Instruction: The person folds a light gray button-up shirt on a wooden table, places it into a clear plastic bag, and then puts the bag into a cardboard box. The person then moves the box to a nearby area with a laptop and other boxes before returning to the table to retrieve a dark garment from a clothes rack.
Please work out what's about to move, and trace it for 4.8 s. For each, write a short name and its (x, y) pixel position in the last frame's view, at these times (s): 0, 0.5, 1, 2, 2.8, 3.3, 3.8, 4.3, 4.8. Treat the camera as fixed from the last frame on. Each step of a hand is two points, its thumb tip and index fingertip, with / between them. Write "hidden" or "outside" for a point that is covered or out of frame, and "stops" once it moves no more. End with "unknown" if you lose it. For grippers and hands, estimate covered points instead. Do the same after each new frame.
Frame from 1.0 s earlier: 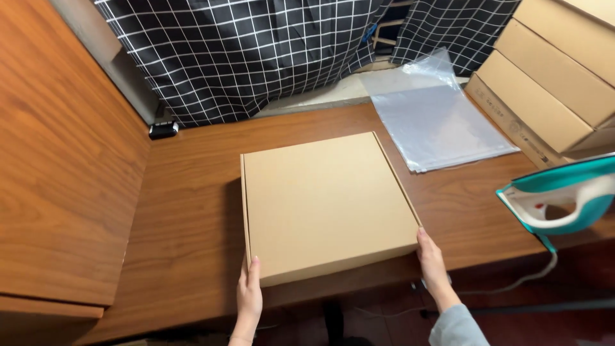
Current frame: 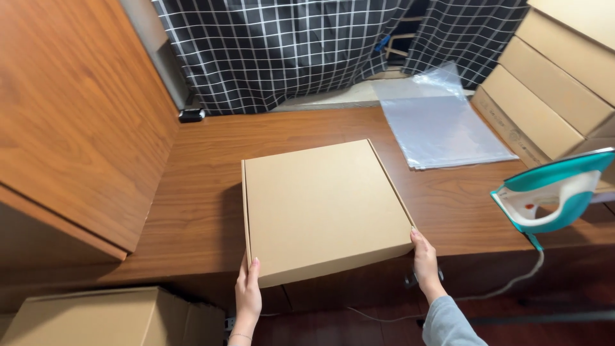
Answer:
flat brown cardboard box: (325, 211) (321, 234) outside outside outside outside outside hidden hidden
left hand: (254, 261)/(251, 248) (266, 326)/(253, 310) outside outside outside outside (236, 267)/(243, 255) (288, 209)/(294, 202) (328, 194)/(334, 189)
right hand: (414, 234)/(412, 228) (410, 235)/(404, 228) (317, 286)/(307, 277) (142, 306)/(138, 299) (159, 284)/(153, 275) (325, 267)/(322, 260) (415, 235)/(411, 230) (426, 218)/(421, 216) (515, 302)/(500, 299)

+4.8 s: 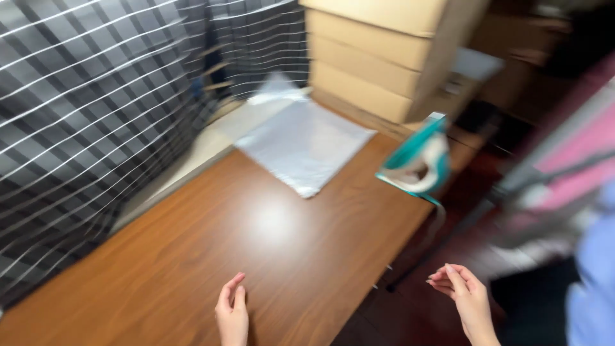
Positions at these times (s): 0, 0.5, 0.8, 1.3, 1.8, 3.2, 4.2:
left hand: (241, 289)/(243, 277) (383, 304)/(396, 298) outside unknown
right hand: (448, 269)/(438, 273) outside outside unknown

